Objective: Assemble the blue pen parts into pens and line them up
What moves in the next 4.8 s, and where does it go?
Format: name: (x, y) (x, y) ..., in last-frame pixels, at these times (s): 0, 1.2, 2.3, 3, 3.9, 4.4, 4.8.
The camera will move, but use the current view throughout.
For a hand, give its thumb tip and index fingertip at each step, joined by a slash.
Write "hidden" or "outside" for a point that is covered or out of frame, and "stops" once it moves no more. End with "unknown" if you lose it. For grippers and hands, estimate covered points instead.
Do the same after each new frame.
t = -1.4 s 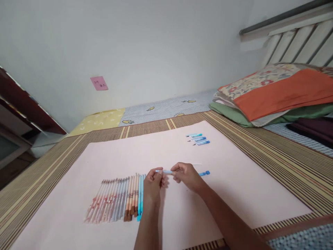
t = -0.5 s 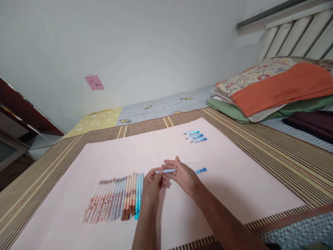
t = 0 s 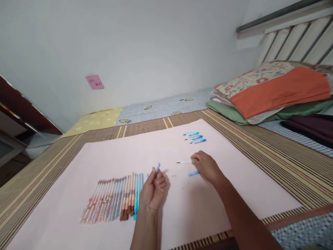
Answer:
pale blue pen front barrel: (158, 168) (159, 168) (164, 168) (165, 163) (171, 165) (177, 170) (167, 174)
white pen refill: (186, 162) (178, 157) (173, 162) (168, 156) (175, 158) (178, 162) (166, 166)
left hand: (155, 169)/(157, 171) (156, 168)/(157, 175) (159, 170)/(162, 171) (163, 171)/(162, 167) (168, 171)/(168, 170) (180, 175)/(181, 177) (177, 170)/(174, 170)
right hand: (194, 159)/(191, 162) (186, 152)/(184, 154) (177, 160)/(169, 157) (218, 156)/(216, 159) (195, 150)/(194, 149) (180, 162)/(177, 161) (176, 163)/(175, 163)

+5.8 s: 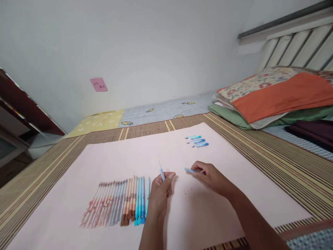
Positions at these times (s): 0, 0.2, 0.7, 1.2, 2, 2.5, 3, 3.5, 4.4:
pale blue pen front barrel: (162, 175) (160, 173) (159, 173) (160, 175) (167, 177) (174, 175) (178, 175) (177, 175) (176, 177)
blue pen rear barrel with knob: (193, 172) (181, 174) (181, 174) (176, 172) (191, 162) (186, 164) (189, 161) (188, 163) (193, 159)
white pen refill: (160, 166) (158, 166) (158, 166) (163, 167) (177, 169) hidden hidden hidden hidden
left hand: (174, 173)/(173, 175) (172, 172)/(172, 175) (169, 170)/(170, 174) (167, 172)/(168, 170) (170, 175)/(171, 181) (171, 174)/(176, 183) (177, 176)/(180, 184) (178, 176)/(178, 183) (180, 177)/(177, 183)
right hand: (193, 174)/(192, 177) (182, 174)/(181, 176) (179, 175)/(178, 177) (178, 171)/(176, 176) (190, 161)/(189, 162) (184, 165)/(181, 164) (184, 166)/(181, 167) (182, 169)/(179, 168) (185, 161)/(186, 166)

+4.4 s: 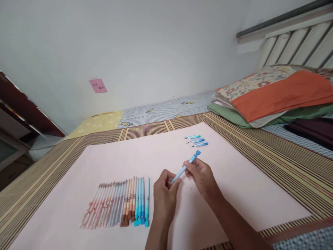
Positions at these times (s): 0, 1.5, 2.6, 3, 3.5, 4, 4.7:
pale blue pen front barrel: (176, 178) (170, 171) (169, 171) (167, 171) (164, 171) (162, 180) (149, 187)
blue pen rear barrel with knob: (192, 159) (189, 160) (185, 161) (185, 161) (182, 163) (174, 189) (150, 209)
left hand: (179, 178)/(177, 183) (170, 171)/(171, 177) (169, 171)/(169, 176) (167, 170)/(167, 176) (165, 170)/(165, 176) (137, 168)/(134, 172) (131, 173)/(129, 172)
right hand: (184, 161)/(186, 167) (184, 162)/(178, 164) (192, 158)/(189, 151) (194, 157)/(190, 151) (190, 160)/(186, 156) (171, 188)/(173, 189) (148, 223)/(149, 214)

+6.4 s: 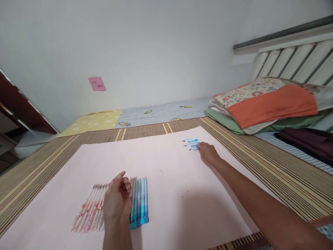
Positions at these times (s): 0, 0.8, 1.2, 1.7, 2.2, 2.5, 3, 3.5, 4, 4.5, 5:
pale blue pen front barrel: hidden (200, 156) (195, 164) (177, 175) (181, 168) (183, 169) (172, 180) (172, 181) (170, 173) (168, 174) (168, 171)
blue pen rear barrel with knob: hidden (205, 157) (203, 160) (199, 167) (199, 167) (199, 167) (199, 167) (199, 167) (195, 166) (196, 168) (206, 159)
white pen refill: hidden (196, 156) (191, 164) hidden hidden hidden (192, 166) stops
left hand: (125, 174)/(124, 173) (128, 175)/(126, 173) (129, 174)/(128, 173) (160, 175)/(158, 175) (165, 176)/(164, 178) (165, 176)/(165, 178) (169, 178)/(166, 177) (171, 181)/(171, 180) (169, 174)/(170, 171) (168, 178)/(170, 179) (167, 172)/(173, 176)

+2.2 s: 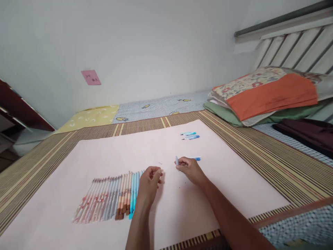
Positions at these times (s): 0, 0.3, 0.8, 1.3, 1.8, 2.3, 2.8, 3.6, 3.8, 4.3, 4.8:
pale blue pen front barrel: (177, 161) (179, 161) (169, 173) (168, 173) (165, 166) (162, 167) (163, 164) (165, 165) (164, 165) (163, 166) (166, 171)
blue pen rear barrel with knob: (196, 159) (196, 159) (196, 159) (196, 159) (192, 159) (193, 160) (203, 152) (200, 155) (199, 156) (201, 156) (195, 150)
white pen refill: hidden hidden (188, 158) (188, 158) (188, 158) (188, 158) (188, 158) (198, 149) (206, 148) (197, 149) (173, 153)
left hand: (162, 169)/(161, 171) (163, 169)/(162, 171) (166, 171)/(164, 170) (168, 174)/(168, 172) (166, 167)/(167, 164) (165, 171)/(167, 172) (164, 166)/(170, 169) (167, 167)/(171, 168) (166, 166)/(171, 168) (167, 167)/(170, 167) (172, 171)/(175, 171)
right hand: (177, 166)/(175, 165) (178, 164)/(176, 162) (175, 170)/(171, 175) (172, 170)/(165, 173) (198, 159)/(196, 163) (197, 159)/(195, 161) (204, 155)/(199, 154) (202, 157)/(201, 159) (201, 156)/(201, 158) (206, 155)/(203, 156) (181, 148)/(182, 137)

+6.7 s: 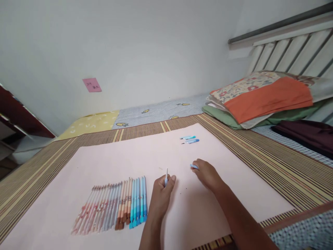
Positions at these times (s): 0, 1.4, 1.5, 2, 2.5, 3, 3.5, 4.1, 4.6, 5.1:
pale blue pen front barrel: (166, 181) (150, 179) (150, 179) (153, 178) (164, 175) (166, 177) (171, 180) (171, 176) (174, 176) (176, 175)
blue pen rear barrel with knob: (195, 167) (172, 175) (172, 176) (172, 170) (184, 163) (188, 166) (189, 163) (180, 164) (179, 163) (179, 166)
white pen refill: (167, 173) (149, 172) (150, 172) (158, 169) (169, 168) (172, 173) (178, 175) hidden hidden hidden
left hand: (175, 175)/(168, 189) (161, 173)/(160, 176) (161, 174)/(160, 177) (162, 173)/(161, 175) (164, 174)/(169, 174) (166, 177)/(173, 175) (172, 180)/(178, 179) (172, 177)/(172, 183) (174, 177)/(177, 180) (176, 175)/(179, 184)
right hand: (194, 168)/(196, 173) (168, 176)/(161, 176) (168, 177)/(160, 176) (172, 171)/(172, 170) (181, 165)/(183, 162) (184, 168)/(184, 166) (187, 166)/(185, 165) (175, 168)/(173, 169) (175, 169)/(172, 168) (180, 161)/(175, 161)

